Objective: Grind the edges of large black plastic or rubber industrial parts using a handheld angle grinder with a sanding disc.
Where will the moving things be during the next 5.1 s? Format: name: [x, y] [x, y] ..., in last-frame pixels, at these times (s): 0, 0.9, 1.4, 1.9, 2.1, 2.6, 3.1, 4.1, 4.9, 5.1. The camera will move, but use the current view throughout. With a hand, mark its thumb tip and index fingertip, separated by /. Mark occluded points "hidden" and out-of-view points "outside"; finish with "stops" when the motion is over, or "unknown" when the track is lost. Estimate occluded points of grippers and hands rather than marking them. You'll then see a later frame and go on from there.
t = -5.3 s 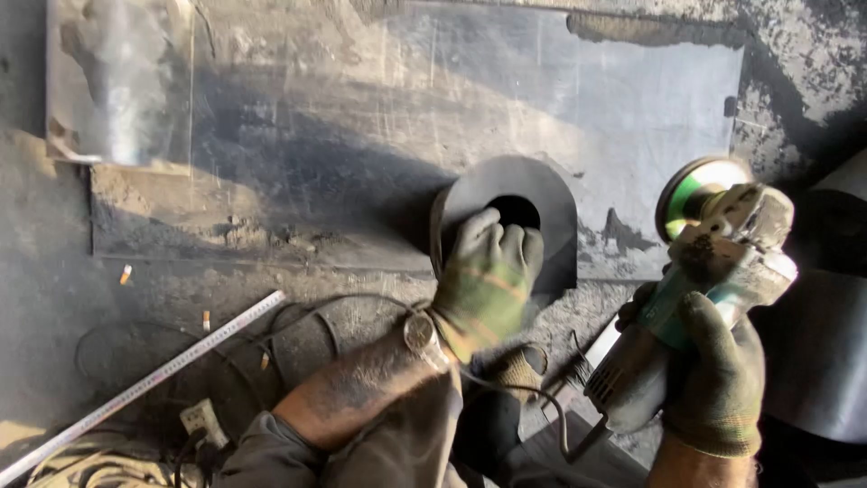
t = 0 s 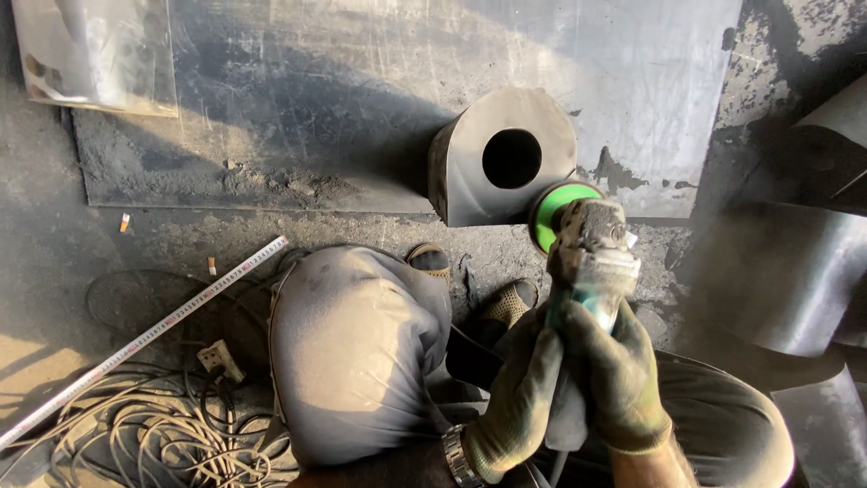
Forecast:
angle grinder with green sanding disc: [585, 285] [603, 270] [624, 333] [547, 309] [572, 311] [572, 312] [548, 315] [544, 311] [548, 309] [513, 306]
right hand: [575, 314]/[567, 287] [591, 294]/[577, 274] [605, 363]/[594, 319] [525, 338]/[527, 311] [545, 338]/[542, 317] [547, 342]/[543, 318] [532, 350]/[529, 316] [529, 343]/[527, 313] [521, 341]/[518, 315] [499, 346]/[499, 310]

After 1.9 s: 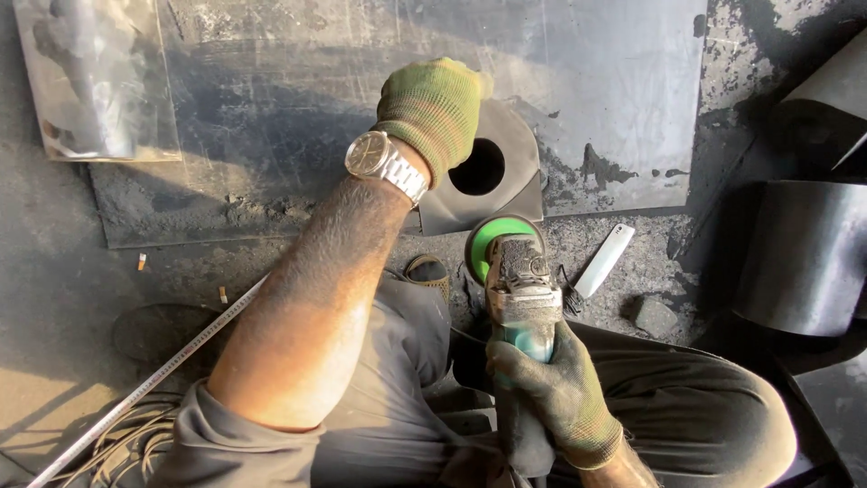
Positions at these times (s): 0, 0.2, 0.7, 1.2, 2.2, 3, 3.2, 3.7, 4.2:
angle grinder with green sanding disc: [523, 319] [549, 318] [548, 318] [525, 323] [519, 320] [525, 318] [489, 319] [510, 304] [546, 298]
left hand: [459, 126]/[469, 99] [453, 134]/[478, 95] [459, 135]/[479, 95] [460, 130]/[478, 99] [463, 137]/[479, 107] [466, 127]/[481, 106] [468, 127]/[485, 102] [466, 134]/[488, 102] [466, 138]/[493, 103]
right hand: [503, 349]/[506, 322] [523, 347]/[522, 326] [525, 351]/[524, 327] [510, 360]/[509, 326] [505, 354]/[505, 324] [499, 352]/[499, 327] [476, 360]/[478, 324] [492, 337]/[495, 307] [524, 327]/[524, 305]

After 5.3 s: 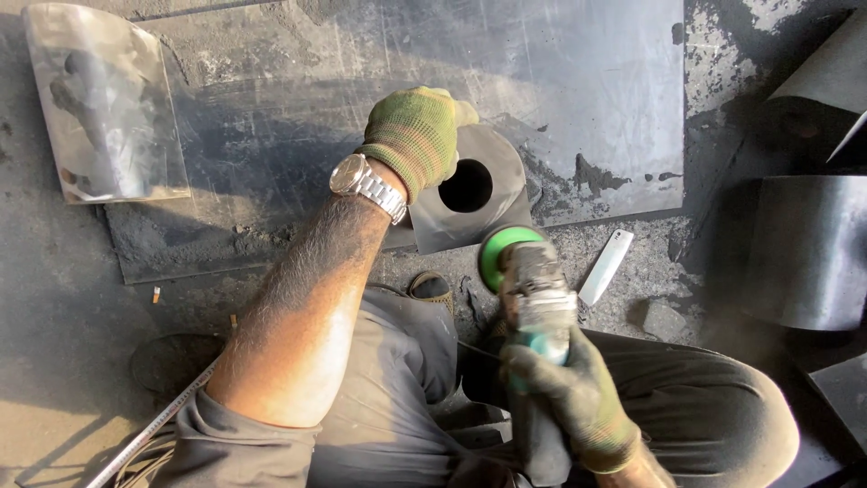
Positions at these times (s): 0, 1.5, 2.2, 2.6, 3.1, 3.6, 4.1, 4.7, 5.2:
angle grinder with green sanding disc: [539, 325] [531, 312] [557, 324] [514, 303] [501, 299] [501, 293] [508, 284] [534, 303] [532, 337]
black D-shaped block with bore hole: [466, 186] [490, 186] [492, 186] [492, 185] [494, 183] [493, 181] [497, 187] [489, 190] [487, 189]
left hand: [441, 152]/[465, 120] [469, 146]/[468, 132] [474, 150]/[472, 133] [475, 154]/[470, 135] [478, 155]/[477, 132] [482, 157]/[495, 121] [469, 129]/[468, 140] [457, 133]/[460, 146] [457, 133]/[475, 136]
right hand: [520, 358]/[515, 329] [510, 349]/[515, 324] [537, 354]/[542, 332] [496, 344]/[498, 319] [486, 338]/[493, 313] [485, 335]/[491, 312] [493, 323]/[497, 303] [523, 332]/[524, 309] [519, 369]/[518, 331]

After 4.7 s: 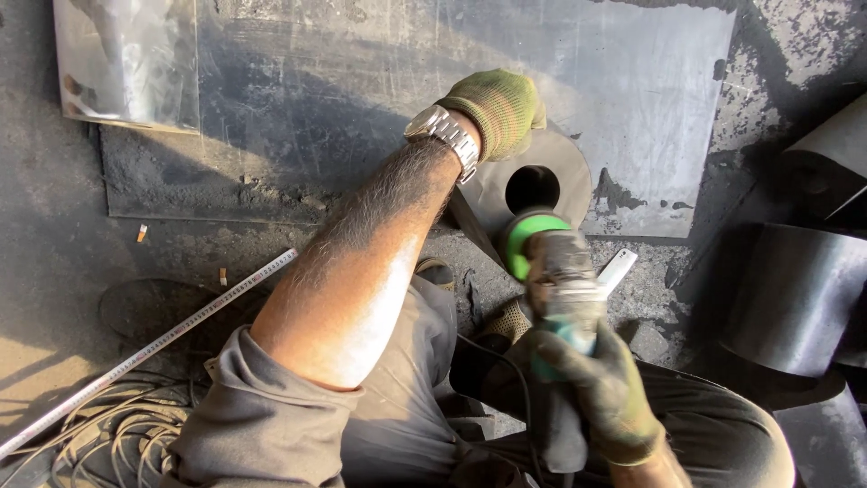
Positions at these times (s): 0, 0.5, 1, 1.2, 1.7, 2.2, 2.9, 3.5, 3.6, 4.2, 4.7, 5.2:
angle grinder with green sanding disc: [564, 312] [554, 344] [566, 343] [540, 354] [652, 348] [602, 341] [595, 323] [586, 315] [564, 333] [577, 314] [589, 310] [585, 310]
black D-shaped block with bore hole: [527, 192] [525, 191] [528, 188] [526, 188] [531, 192] [541, 157] [541, 166] [537, 166] [533, 172] stops
left hand: [505, 130]/[508, 143] [508, 130]/[523, 137] [517, 127]/[535, 123] [519, 128]/[537, 123] [548, 184]/[535, 129] [553, 136]/[526, 98] [547, 147]/[523, 103] [541, 145]/[536, 107] [538, 147]/[536, 113] [543, 150]/[546, 113] stops
right hand: [551, 338]/[549, 316] [542, 374]/[536, 336] [548, 377]/[540, 340] [532, 388]/[527, 341] [647, 391]/[631, 343] [594, 383]/[583, 348] [586, 359]/[570, 327] [575, 355]/[558, 328] [562, 369]/[548, 333] [567, 357]/[554, 327] [577, 347]/[560, 319] [574, 354]/[556, 324]

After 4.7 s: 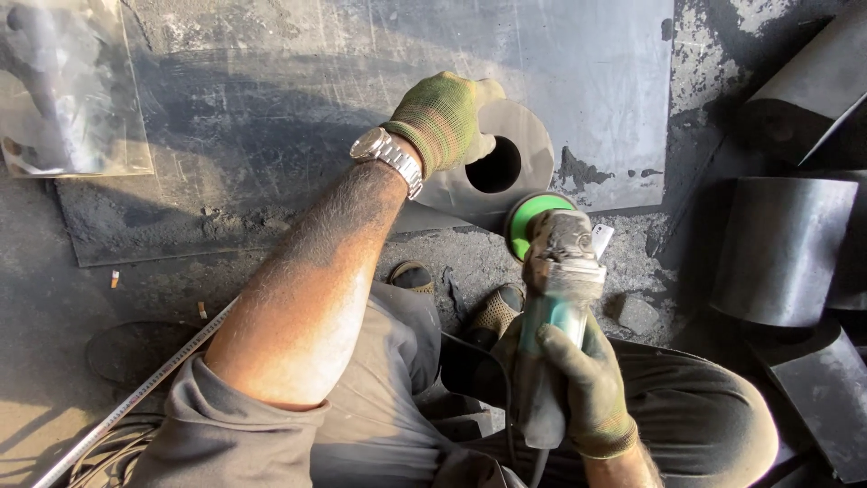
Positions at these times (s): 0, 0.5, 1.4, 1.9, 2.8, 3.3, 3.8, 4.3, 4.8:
angle grinder with green sanding disc: [558, 296] [555, 296] [515, 315] [491, 312] [510, 308] [568, 326] [503, 315] [511, 323] [512, 316]
right hand: [548, 336]/[534, 309] [547, 343]/[531, 314] [509, 358]/[500, 321] [492, 360]/[481, 319] [506, 356]/[494, 317] [557, 367]/[550, 327] [497, 361]/[489, 322] stops

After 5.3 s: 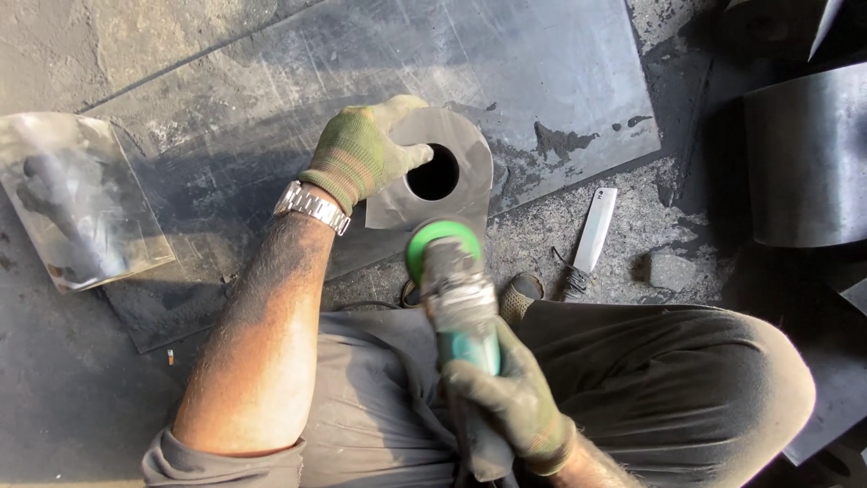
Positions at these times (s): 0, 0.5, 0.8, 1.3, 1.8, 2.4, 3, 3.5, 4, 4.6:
angle grinder with green sanding disc: [461, 319] [455, 321] [562, 278] [576, 319] [563, 287] [514, 288] [489, 289] [479, 273] [463, 268] [481, 266]
black D-shaped block with bore hole: [431, 174] [433, 172] [432, 170] [455, 187] [414, 191] stops
left hand: [430, 155]/[422, 107] [430, 155]/[425, 106] [432, 164]/[417, 110] [448, 151]/[496, 129] [479, 324]/[472, 286] [493, 346]/[509, 311] [534, 425]/[554, 383] unknown
right hand: [457, 371]/[454, 320] [458, 370]/[453, 323] [551, 323]/[533, 297] [574, 354]/[561, 330] [562, 306]/[546, 288] [521, 312]/[517, 293] [489, 319]/[490, 303] [476, 303]/[477, 284] [472, 294]/[471, 275] [484, 286]/[480, 266]

